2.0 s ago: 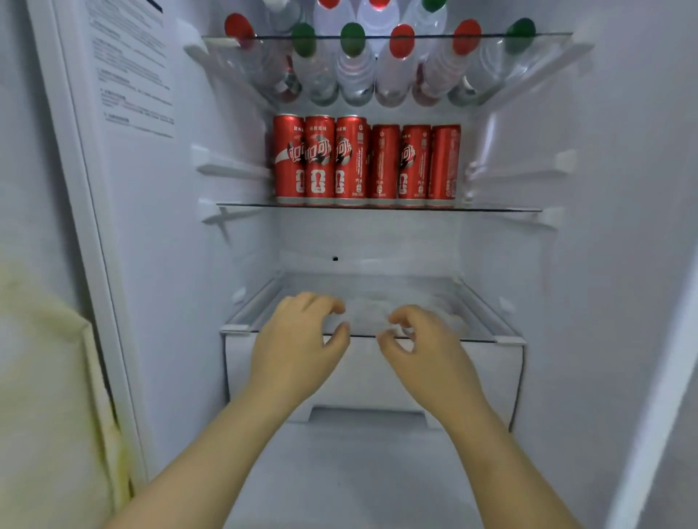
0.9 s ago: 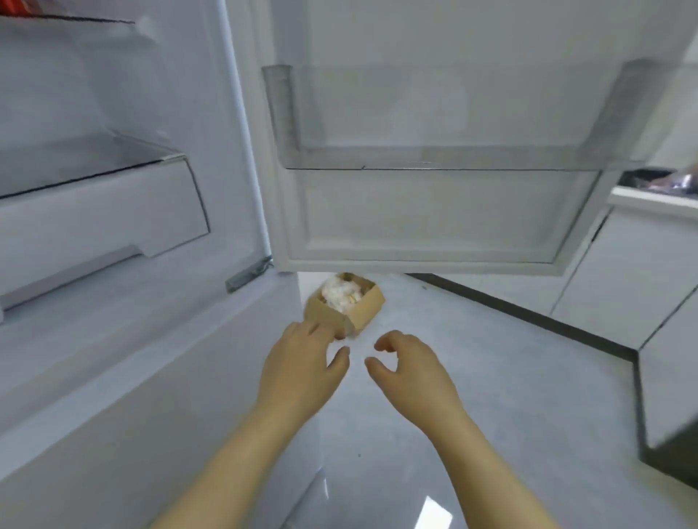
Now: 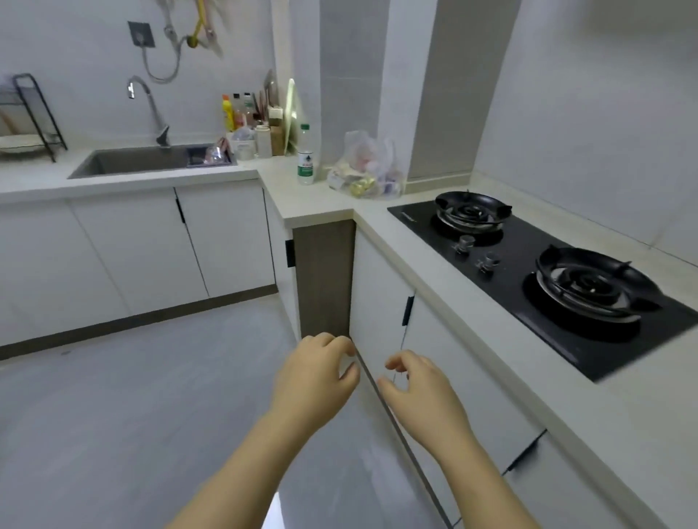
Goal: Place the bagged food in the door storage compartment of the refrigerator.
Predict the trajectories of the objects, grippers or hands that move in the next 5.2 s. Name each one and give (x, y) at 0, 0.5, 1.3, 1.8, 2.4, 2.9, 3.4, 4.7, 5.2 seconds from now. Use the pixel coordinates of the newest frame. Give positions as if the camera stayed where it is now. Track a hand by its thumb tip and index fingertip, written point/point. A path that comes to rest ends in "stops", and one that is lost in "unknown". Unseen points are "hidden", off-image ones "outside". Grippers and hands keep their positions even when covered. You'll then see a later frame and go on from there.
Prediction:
clear plastic shopping bag: (363, 170) (363, 170) (363, 170) (363, 170) (363, 170) (363, 170) (367, 181) (359, 193) (358, 194)
left hand: (362, 350)/(360, 338) (384, 282)/(383, 277) (333, 193)/(335, 194) (348, 164)/(348, 164) (352, 148)/(353, 136) (356, 156)/(355, 165) (341, 177)/(335, 187) (351, 165)/(343, 164) (343, 164)/(346, 171)
right hand: (381, 368)/(384, 356) (395, 300)/(398, 295) (346, 203)/(349, 202) (361, 170)/(362, 170) (366, 156)/(380, 142) (361, 160)/(362, 159) (369, 177)/(373, 178) (378, 170)/(380, 168) (383, 172)/(380, 174)

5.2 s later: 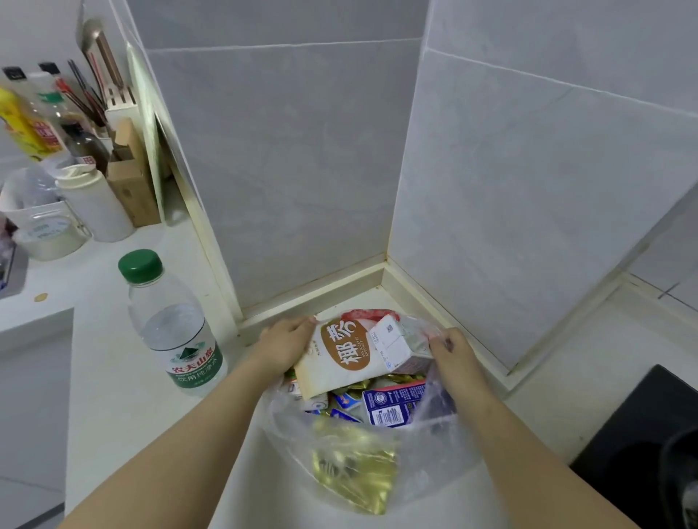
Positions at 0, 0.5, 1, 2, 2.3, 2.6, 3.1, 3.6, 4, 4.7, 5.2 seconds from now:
clear plastic shopping bag: (369, 414) (366, 412) (373, 441) (381, 409) (370, 411) (372, 413) (386, 408) (402, 417) stops
desiccated coconut packet: (340, 352) (340, 352) (340, 352) (340, 352) (340, 352) (340, 352) (340, 352) (340, 352) (345, 341) (329, 340) (327, 340)
left hand: (314, 312)/(324, 331) (294, 329)/(301, 326) (288, 368)/(306, 346) (343, 458)/(319, 457) (320, 460)/(302, 459) (330, 443)/(323, 404) (322, 355)/(309, 326) (328, 398)/(323, 368) (329, 353)/(316, 322) (291, 308)/(282, 273) (324, 353)/(307, 325)
right hand: (431, 333)/(426, 342) (438, 341)/(432, 357) (442, 382)/(455, 357) (414, 454)/(443, 434) (444, 428)/(456, 446) (465, 401)/(473, 386) (432, 345)/(434, 323) (375, 414)/(389, 371) (383, 403)/(392, 380) (370, 421)/(386, 374) (373, 378)/(381, 355)

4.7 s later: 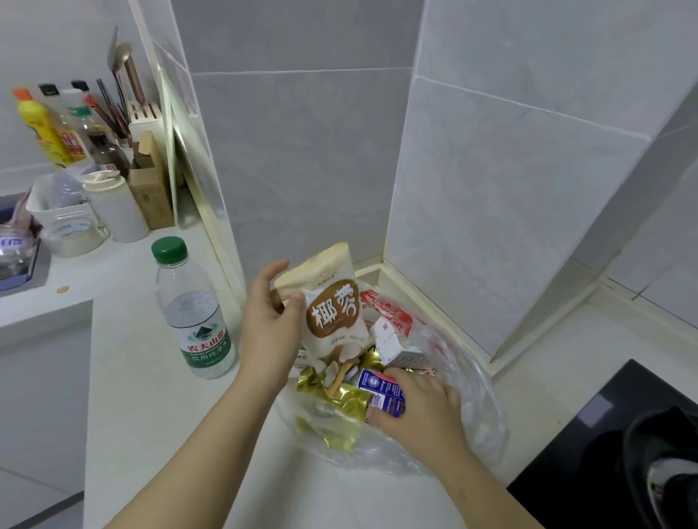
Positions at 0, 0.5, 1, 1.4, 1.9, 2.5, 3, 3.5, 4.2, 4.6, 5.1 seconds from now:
desiccated coconut packet: (329, 316) (320, 322) (257, 318) (239, 345) hidden hidden hidden hidden hidden hidden hidden
left hand: (296, 290)/(290, 258) (324, 333)/(310, 309) (291, 328)/(284, 303) (272, 348)/(273, 326) outside unknown
right hand: (365, 397)/(380, 357) (367, 356)/(375, 338) (318, 316)/(307, 321) (311, 328)/(296, 338) outside unknown

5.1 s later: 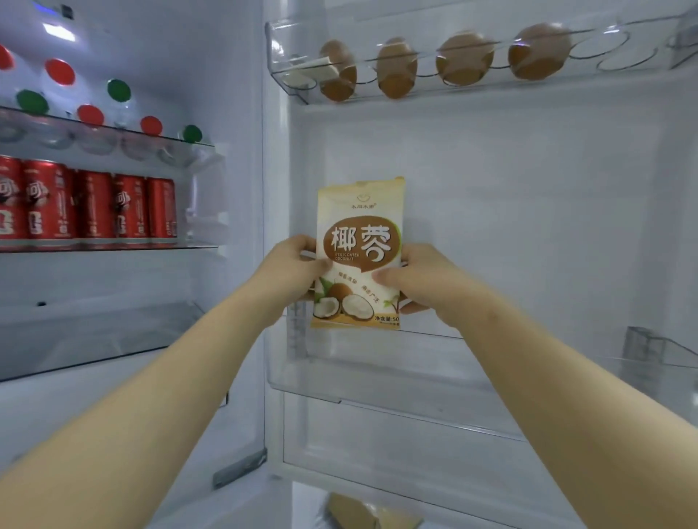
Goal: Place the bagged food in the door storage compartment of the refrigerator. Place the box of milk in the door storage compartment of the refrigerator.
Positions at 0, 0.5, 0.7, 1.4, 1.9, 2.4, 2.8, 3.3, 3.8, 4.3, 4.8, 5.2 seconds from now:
desiccated coconut packet: (359, 254) (431, 312) (441, 313) (441, 324) (441, 324) hidden hidden hidden hidden hidden hidden hidden
left hand: (330, 259)/(331, 255) (399, 304)/(397, 316) (409, 306)/(404, 320) (423, 257)/(412, 256) outside outside outside outside outside outside outside outside
right hand: (373, 271)/(368, 268) (438, 285)/(446, 290) (455, 283)/(445, 281) (482, 251)/(486, 236) outside unknown

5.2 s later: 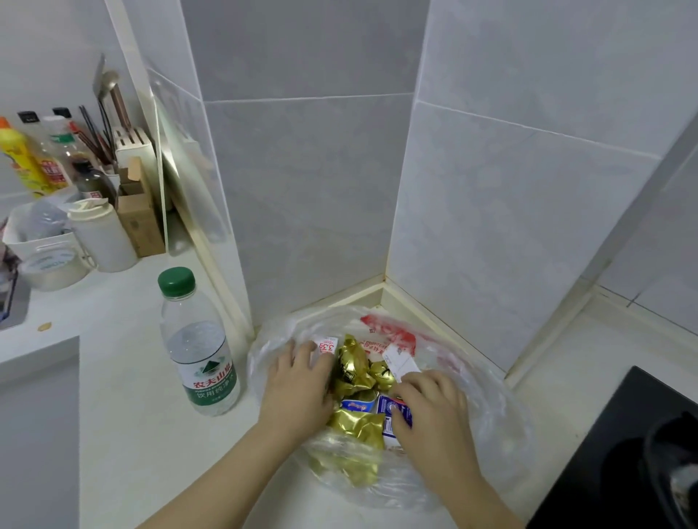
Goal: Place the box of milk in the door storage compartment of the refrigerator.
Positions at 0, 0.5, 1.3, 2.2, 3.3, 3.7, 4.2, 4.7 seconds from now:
white and green milk carton: (325, 354) (325, 354) (324, 368) (344, 373) (338, 381) (341, 382) stops
white and green milk carton: (404, 364) (404, 364) (406, 367) (417, 350) (393, 378) (392, 385) (410, 385) (401, 392)
left hand: (330, 397)/(334, 366) (358, 437)/(351, 423) (332, 367)/(317, 323) (367, 371)/(358, 335) (338, 383)/(335, 341) (340, 384)/(338, 346) (342, 391)/(346, 347) (341, 393)/(345, 349)
right hand: (391, 421)/(386, 410) (389, 447)/(376, 391) (401, 383)/(401, 352) (414, 361)/(413, 327) (392, 368)/(399, 338) (383, 409)/(389, 366) (419, 388)/(417, 352) (389, 389)/(379, 358)

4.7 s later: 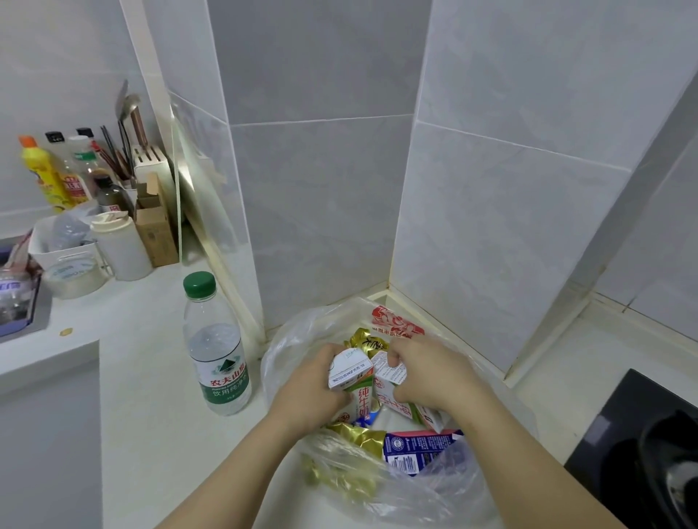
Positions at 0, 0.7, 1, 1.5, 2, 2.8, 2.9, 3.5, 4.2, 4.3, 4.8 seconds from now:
white and green milk carton: (351, 384) (353, 384) (352, 383) (339, 377) outside hidden hidden hidden hidden hidden hidden
white and green milk carton: (406, 390) (405, 394) (403, 393) (402, 381) outside hidden hidden hidden hidden hidden hidden
left hand: (349, 390)/(352, 349) (348, 391)/(352, 353) (346, 393)/(346, 359) (344, 376)/(340, 336) outside unknown
right hand: (394, 385)/(384, 357) (404, 417)/(426, 359) (400, 389)/(406, 347) (386, 386)/(396, 358) outside unknown

